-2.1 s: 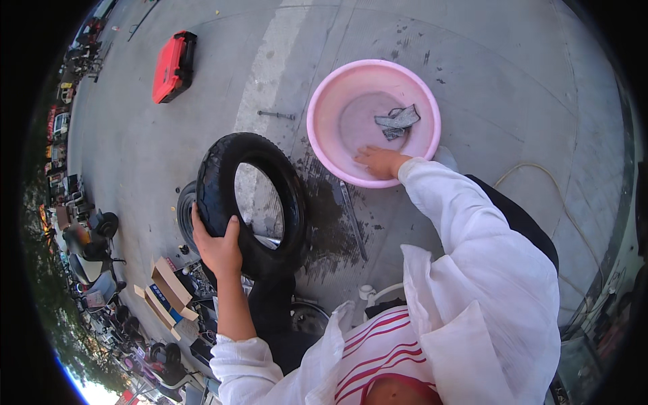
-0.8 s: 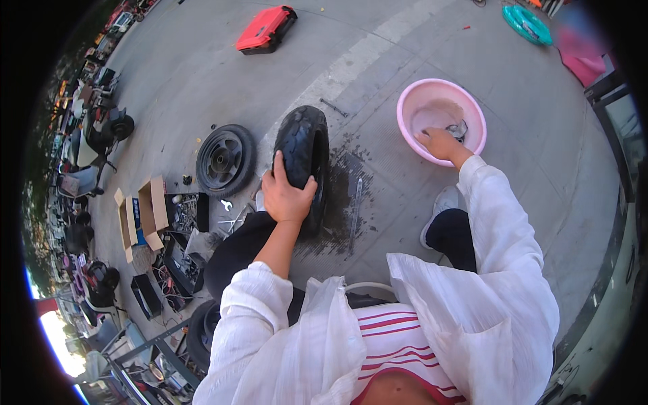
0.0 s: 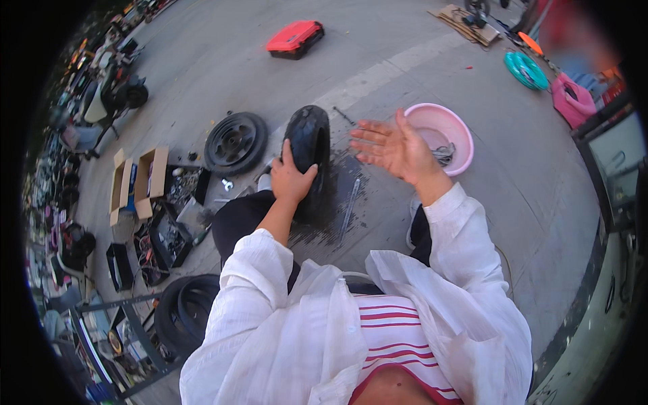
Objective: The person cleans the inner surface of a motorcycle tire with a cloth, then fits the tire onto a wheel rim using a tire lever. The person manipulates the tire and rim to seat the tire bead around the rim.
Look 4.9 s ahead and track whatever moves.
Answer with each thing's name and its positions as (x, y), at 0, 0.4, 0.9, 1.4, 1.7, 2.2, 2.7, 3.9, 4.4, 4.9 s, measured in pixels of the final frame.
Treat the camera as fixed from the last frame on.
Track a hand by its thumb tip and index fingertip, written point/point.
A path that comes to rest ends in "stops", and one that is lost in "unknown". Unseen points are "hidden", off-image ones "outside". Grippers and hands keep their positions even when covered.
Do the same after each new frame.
black motorcycle tire: (307, 160) (300, 161) (305, 156) (315, 161) (334, 163) (328, 168) (327, 169) (324, 168) (327, 165) (325, 161)
left hand: (314, 169)/(285, 140) (314, 171)/(281, 143) (319, 171)/(288, 141) (323, 174)/(296, 146) (214, 157)/(207, 146) (186, 319)/(182, 318) (230, 289)/(220, 288) (172, 294)/(188, 265) (155, 273)/(172, 244) (298, 163)/(292, 156)
right hand: (401, 109)/(362, 125) (390, 105)/(354, 123) (404, 97)/(353, 109) (327, 147)/(337, 142) (332, 157)/(351, 136) (338, 157)/(361, 132) (337, 162)/(363, 134) (333, 161)/(358, 132) (332, 162)/(360, 132) (324, 167)/(345, 131)

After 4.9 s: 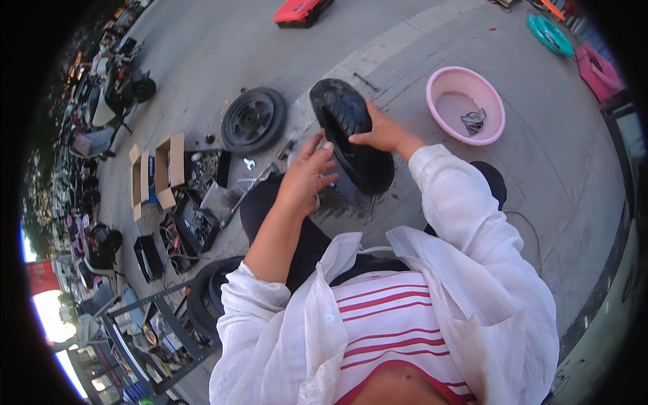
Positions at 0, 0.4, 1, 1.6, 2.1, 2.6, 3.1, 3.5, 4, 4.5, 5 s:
black motorcycle tire: (351, 135) (348, 134) (344, 137) (344, 138) (344, 140) (340, 142) (348, 138) (345, 134) (362, 155) (375, 159) (376, 161)
bare black wheel rim: (266, 262) (266, 262) (266, 262) (266, 262) (266, 262) (266, 255) (261, 249) hidden hidden hidden (236, 246)
left hand: (323, 144)/(316, 134) (320, 104)/(320, 114) (295, 103)/(300, 114) (277, 106)/(291, 110) (238, 258)/(228, 258) (274, 265)/(253, 267) (275, 263)/(250, 263) (267, 266)/(255, 262) (267, 267)/(262, 263) (265, 262)/(252, 261) (218, 242)/(196, 238)
right hand: (352, 141)/(370, 100) (351, 152)/(363, 106) (353, 150)/(363, 107) (356, 147)/(366, 105) (362, 144)/(368, 104) (354, 149)/(364, 105) (347, 146)/(373, 104) (370, 134)/(367, 93) (386, 111)/(406, 95) (384, 166)/(393, 118) (375, 159)/(394, 120)

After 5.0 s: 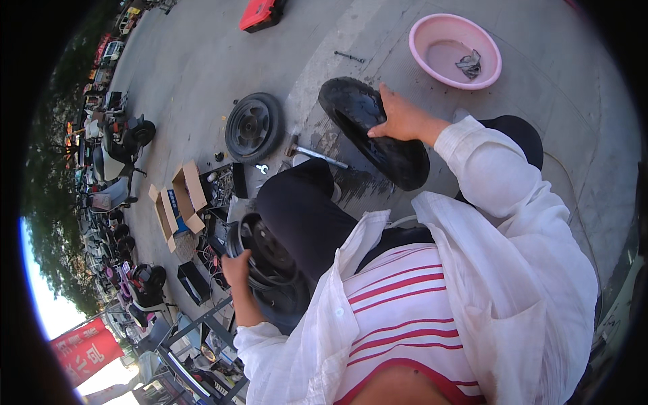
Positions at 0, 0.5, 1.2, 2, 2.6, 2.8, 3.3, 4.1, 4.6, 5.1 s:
black motorcycle tire: (374, 133) (377, 125) (378, 119) (381, 120) (373, 121) (364, 121) (368, 112) (366, 114) (369, 112) (366, 117)
bare black wheel rim: (261, 251) (194, 164) (339, 131) (346, 132) (344, 135) (342, 134) (341, 129) (341, 130) (348, 120) (347, 129)
left hand: (246, 251)/(225, 253) (174, 163)/(147, 169) (335, 115)/(297, 123) (323, 115)/(317, 131) (333, 119)/(332, 134) (337, 124)/(337, 136) (331, 117)/(335, 129) (334, 126)/(339, 135) (353, 125)/(355, 135) (352, 135)/(353, 143)
right hand: (371, 131)/(380, 86) (370, 109)/(391, 98) (362, 110)/(393, 90) (377, 109)/(402, 92) (373, 108)/(400, 100) (364, 108)/(387, 98) (368, 91)/(389, 83) (371, 103)/(391, 92) (377, 102)/(394, 91) (376, 115)/(392, 102)

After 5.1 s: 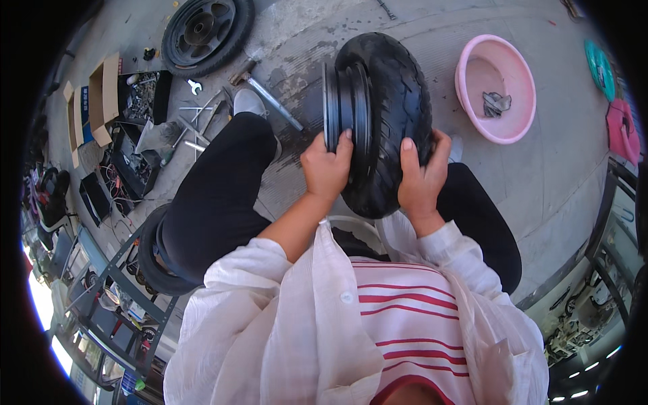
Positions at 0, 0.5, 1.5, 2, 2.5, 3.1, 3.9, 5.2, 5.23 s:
black motorcycle tire: (385, 125) (367, 125) (350, 175) (344, 129) (345, 118) (356, 115) stops
bare black wheel rim: (347, 119) (339, 99) (363, 123) (343, 85) (347, 65) (367, 71) (397, 65) (369, 62) (369, 62)
flat metal tire lever: hidden hidden hidden (349, 149) (349, 149) (349, 149) (349, 149) (337, 169) (336, 168)
left hand: (348, 127)/(341, 133) (336, 98)/(325, 105) (375, 109)/(364, 82) (59, 182)/(62, 156) (151, 240)/(153, 233) (285, 97)/(288, 55) (343, 61)/(343, 25) (305, 56)/(318, 25) (302, 59)/(316, 26)
right hand: (404, 138)/(427, 126) (387, 120)/(424, 81) (392, 209)/(370, 150) (393, 161)/(389, 96) (386, 137)/(397, 70) (359, 149)/(373, 81) (344, 134)/(365, 80) (344, 153)/(342, 145) (346, 148)/(344, 140)

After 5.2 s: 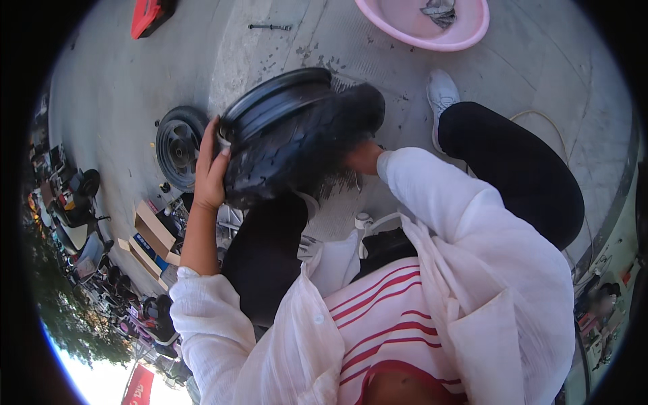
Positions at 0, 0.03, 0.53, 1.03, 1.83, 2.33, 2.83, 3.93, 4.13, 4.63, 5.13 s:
black motorcycle tire: (304, 145) (305, 144) (304, 152) (293, 145) (312, 161) (281, 189) (281, 189) (279, 186) (276, 187) (280, 187) (287, 183)
bare black wheel rim: (275, 102) (276, 102) (277, 113) (265, 108) (277, 126) (243, 173) (246, 177) (265, 147) (262, 149) (267, 150) (274, 143)
flat metal tire lever: (357, 180) (358, 180) (366, 178) (380, 174) (303, 53) (212, 135) (188, 132) (227, 161) (243, 136) (291, 127) (286, 123)
left hand: (226, 149)/(218, 117) (225, 153)/(217, 119) (224, 165)/(215, 127) (225, 155)/(214, 125) (253, 157)/(239, 124) (220, 157)/(241, 132) (225, 166)/(244, 158) (205, 167)/(239, 144) (209, 166)/(239, 147) (214, 163)/(244, 153) (241, 158)/(243, 149)
right hand: (349, 167)/(343, 160) (348, 161)/(343, 154) (361, 158)/(356, 154) (400, 178)/(387, 173) (249, 134)/(255, 129) (198, 200)/(199, 185) (187, 180)/(192, 171) (189, 141)/(187, 127) (207, 130)/(211, 102) (251, 102)/(285, 77) (253, 100)/(286, 69)

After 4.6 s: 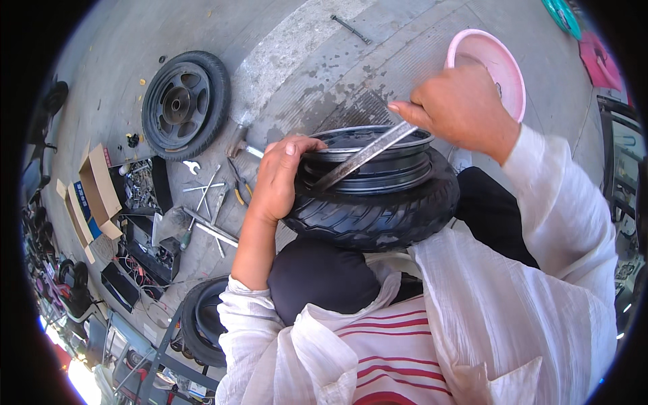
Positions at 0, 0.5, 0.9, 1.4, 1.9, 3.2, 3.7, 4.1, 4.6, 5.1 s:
black motorcycle tire: (370, 206) (371, 204) (367, 197) (378, 203) (358, 205) (364, 217) (359, 214) (365, 212) (373, 202) (336, 182)
bare black wheel rim: (369, 160) (374, 156) (363, 148) (380, 154) (369, 151) (365, 169) (365, 167) (369, 170) (371, 156) (331, 133)
flat metal tire lever: (380, 145) (391, 142) (497, 161) (490, 196) hidden (372, 121) (401, 140) (414, 159) (424, 147) (508, 144)
left hand: (294, 142)/(318, 147) (330, 153)/(319, 142) (317, 147)/(308, 135) (350, 138)/(342, 134) (343, 130)/(339, 128) (332, 196)/(334, 149) (327, 184)/(330, 154) (338, 177)/(335, 163) (335, 169)/(320, 156) (279, 140)/(275, 139)
right hand: (395, 106)/(436, 107) (423, 112)/(463, 110) (553, 160)/(596, 138) (539, 219)/(564, 201) (459, 199)/(463, 198) (346, 72)/(373, 57) (396, 74)/(429, 84) (427, 104)/(448, 118) (447, 110)/(472, 118) (544, 139)/(561, 134)

